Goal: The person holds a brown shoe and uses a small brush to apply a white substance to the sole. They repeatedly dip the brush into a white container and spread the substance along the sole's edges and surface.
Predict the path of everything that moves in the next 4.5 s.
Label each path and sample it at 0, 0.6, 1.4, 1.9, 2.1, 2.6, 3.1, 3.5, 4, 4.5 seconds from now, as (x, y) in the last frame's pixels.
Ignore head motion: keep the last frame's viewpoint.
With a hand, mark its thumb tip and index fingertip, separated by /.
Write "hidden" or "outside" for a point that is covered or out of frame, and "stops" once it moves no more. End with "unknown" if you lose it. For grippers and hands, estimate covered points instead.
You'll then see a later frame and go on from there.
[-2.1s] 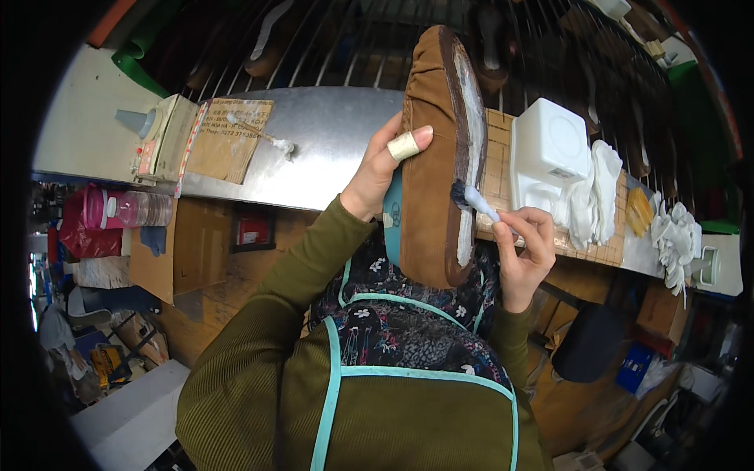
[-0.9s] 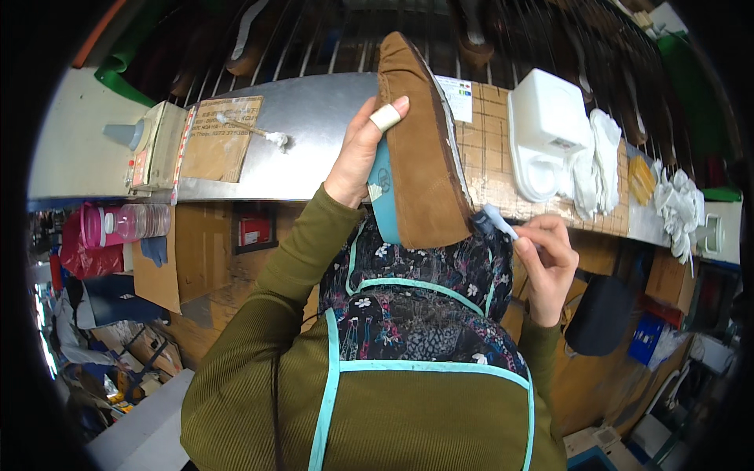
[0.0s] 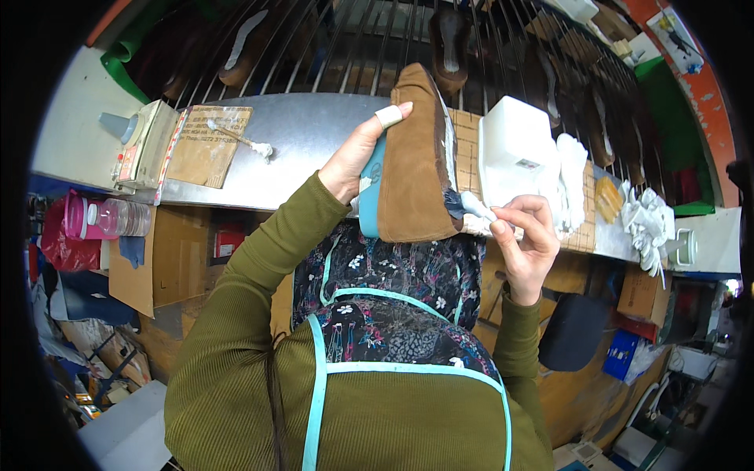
brown suede shoe on a teal last: (412, 159) (380, 212) (386, 273) (365, 103) (344, 53) (321, 42) (325, 30) stops
brown suede shoe on a teal last: (449, 49) (449, 49) (449, 49) (449, 49) (449, 49) (449, 49) (439, 35) (443, 48) (401, 175) (338, 128)
small white brush with dark bristles: (481, 211) (457, 198) (421, 230) (574, 245) (568, 263) (555, 238) (550, 219) (546, 201) (537, 174) (527, 211)
left hand: (407, 105)/(424, 116) (429, 214)/(454, 199) (402, 247)/(444, 294) (339, 92)/(362, 86) (326, 53)/(346, 56) (298, 64)/(307, 54) (378, 93)/(401, 90) (403, 101)/(434, 109) (370, 212)/(414, 184) (361, 152)/(320, 94)
right hand: (488, 222)/(495, 208) (465, 194)/(464, 171) (444, 211)/(434, 190) (574, 251)/(565, 251) (562, 271)/(557, 269) (553, 245)/(548, 240) (422, 69)/(450, 67) (439, 50)/(471, 40) (504, 199)/(516, 180) (536, 221)/(538, 220)

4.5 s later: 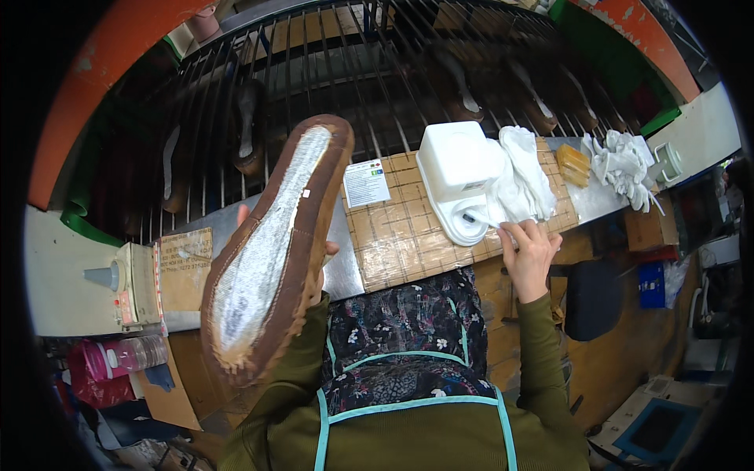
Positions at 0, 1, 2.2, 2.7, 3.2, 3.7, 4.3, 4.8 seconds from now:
brown suede shoe on a teal last: (277, 247) (399, 222) (382, 236) (375, 220) (373, 222) (369, 228) (371, 225) (359, 212)
small white brush with dark bristles: (492, 224) (480, 239) (435, 169) (435, 221) (436, 270) (440, 235) (455, 249) (456, 286)
left hand: (309, 253)/(255, 210) (372, 221)/(365, 201) (380, 232)/(367, 226) (366, 215)/(351, 206) (361, 206)/(347, 207) (367, 208)/(350, 210) (367, 203)/(344, 198) (364, 199)/(348, 184)
right hand: (504, 230)/(506, 228) (490, 248)/(503, 236) (454, 175)/(458, 161) (450, 223)/(451, 208) (451, 265)/(456, 249) (460, 242)/(468, 224) (465, 249)/(465, 236) (467, 297)/(467, 286)

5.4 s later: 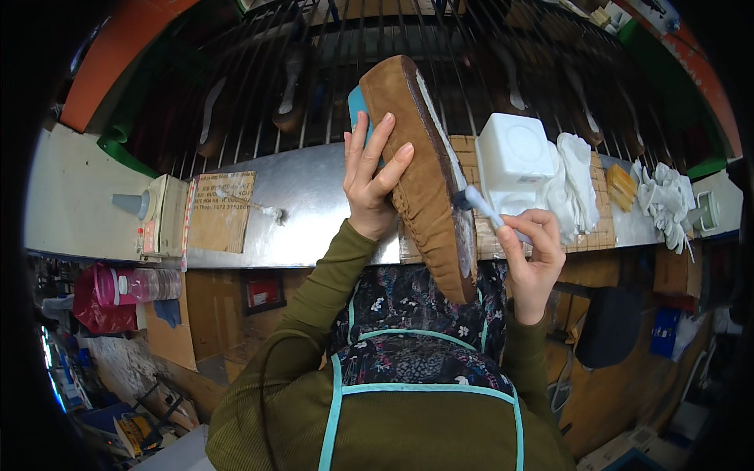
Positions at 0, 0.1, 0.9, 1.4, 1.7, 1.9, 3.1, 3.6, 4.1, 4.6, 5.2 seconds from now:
brown suede shoe on a teal last: (419, 177) (420, 177) (434, 180) (441, 169) (456, 164) (471, 163) (458, 232) (453, 258) (422, 208) (381, 193) (440, 199)
small white brush with dark bristles: (488, 211) (486, 221) (498, 228) (516, 234) (531, 223) (546, 201) (491, 172) (489, 223) (545, 237) (533, 226) (527, 217)
left hand: (426, 173)/(416, 149) (423, 171)/(415, 145) (425, 170)/(420, 127) (428, 159)/(419, 115) (436, 155)/(428, 108) (449, 157)/(439, 107) (442, 318)/(479, 259) (448, 259)/(474, 213) (395, 237)/(423, 193) (326, 159)/(412, 156) (406, 190)/(431, 174)
right hand: (498, 230)/(503, 220) (497, 235)/(501, 224) (507, 246)/(511, 234) (518, 250)/(523, 235) (531, 241)/(538, 224) (543, 220)/(549, 201) (502, 178)/(506, 154) (507, 202)/(506, 182) (551, 248)/(554, 243) (547, 234)/(551, 236) (537, 231)/(544, 224)

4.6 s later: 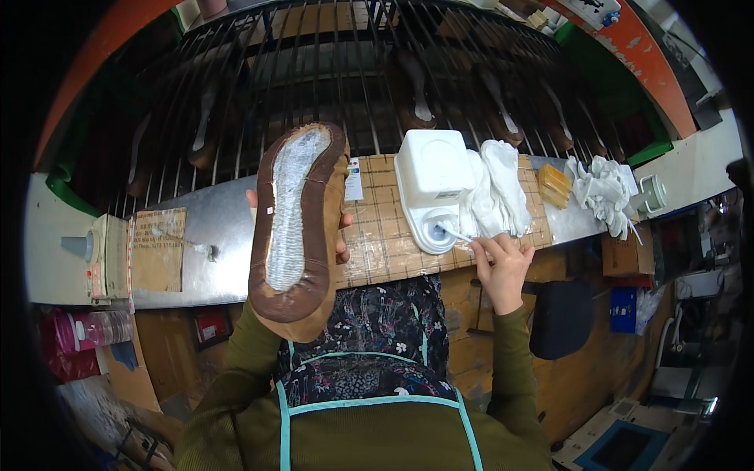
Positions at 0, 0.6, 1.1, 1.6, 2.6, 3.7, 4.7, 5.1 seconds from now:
brown suede shoe on a teal last: (299, 224) (358, 223) (362, 229) (359, 230) (370, 239) (333, 242) (331, 235) (334, 231)
small white brush with dark bristles: (462, 237) (451, 230) (402, 204) (408, 147) (423, 205) (383, 261) (394, 262) (390, 233)
left hand: (244, 194)/(327, 183) (320, 220)/(350, 197) (355, 268)/(351, 200) (356, 285)/(345, 203) (351, 233)/(369, 191) (309, 225)/(320, 201) (313, 207)/(326, 188) (318, 205)/(329, 182)
right hand: (477, 243)/(481, 245) (463, 243)/(470, 235) (418, 221)/(423, 207) (423, 169)/(429, 157) (433, 215)/(440, 200) (398, 277)/(401, 267) (405, 270)/(406, 258) (403, 246)/(405, 234)

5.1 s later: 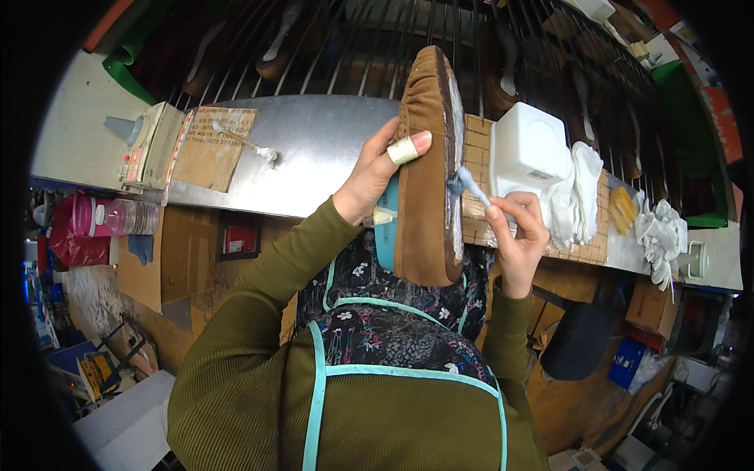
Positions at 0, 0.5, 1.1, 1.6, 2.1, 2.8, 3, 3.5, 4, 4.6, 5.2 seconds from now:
brown suede shoe on a teal last: (426, 170) (429, 167) (427, 163) (427, 182) (409, 240) (431, 287) (426, 287) (410, 198) (443, 134) (447, 142) (448, 140)
small white brush with dark bristles: (477, 192) (480, 208) (490, 234) (495, 221) (454, 221) (431, 226) (443, 246) (550, 223) (540, 231) (519, 122) (466, 222)
left hand: (425, 135)/(431, 121) (429, 129)/(437, 118) (425, 106)/(444, 114) (429, 109)/(461, 135) (444, 292)/(465, 258) (424, 259)/(464, 290) (415, 250)/(459, 286) (381, 132)/(438, 152) (397, 87)/(444, 103) (404, 96)/(454, 109) (409, 92)/(455, 108)
right hand: (486, 209)/(491, 198) (486, 224)/(490, 213) (491, 246)/(500, 233) (496, 233)/(504, 216) (447, 223)/(445, 199) (437, 222)/(430, 201) (451, 238)/(443, 219) (560, 238)/(561, 234) (550, 232)/(552, 235) (532, 136)/(539, 127) (476, 231)/(486, 216)

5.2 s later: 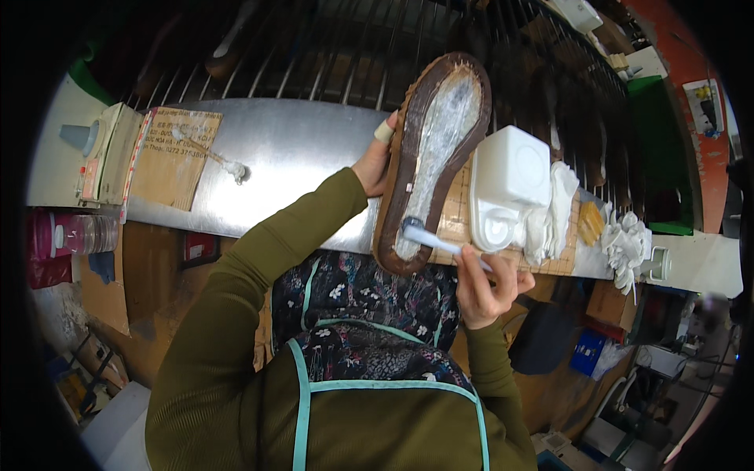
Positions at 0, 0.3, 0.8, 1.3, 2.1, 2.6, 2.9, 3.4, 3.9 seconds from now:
brown suede shoe on a teal last: (430, 159) (430, 160) (428, 161) (430, 162) (425, 157) (404, 151) hidden hidden hidden
small white brush with dark bristles: (444, 245) (454, 237) (483, 118) (496, 104) (479, 188) (527, 253) (518, 243) (533, 238) (533, 238)
white insole-shaped filler pad: hidden hidden hidden hidden hidden hidden (562, 201) (552, 197) (604, 242)
left hand: (394, 107)/(438, 123) (394, 106)/(439, 120) (397, 105)/(438, 119) (401, 107)/(440, 122) (396, 103)/(435, 116) (372, 103)/(417, 117) unknown
right hand: (456, 256)/(468, 245) (463, 251)/(477, 240) (494, 133)/(504, 125) (504, 116)/(511, 111) (482, 201)/(496, 192) (520, 265)/(529, 263) (525, 241)/(527, 242) (558, 181)/(562, 184) (607, 250)/(610, 249)

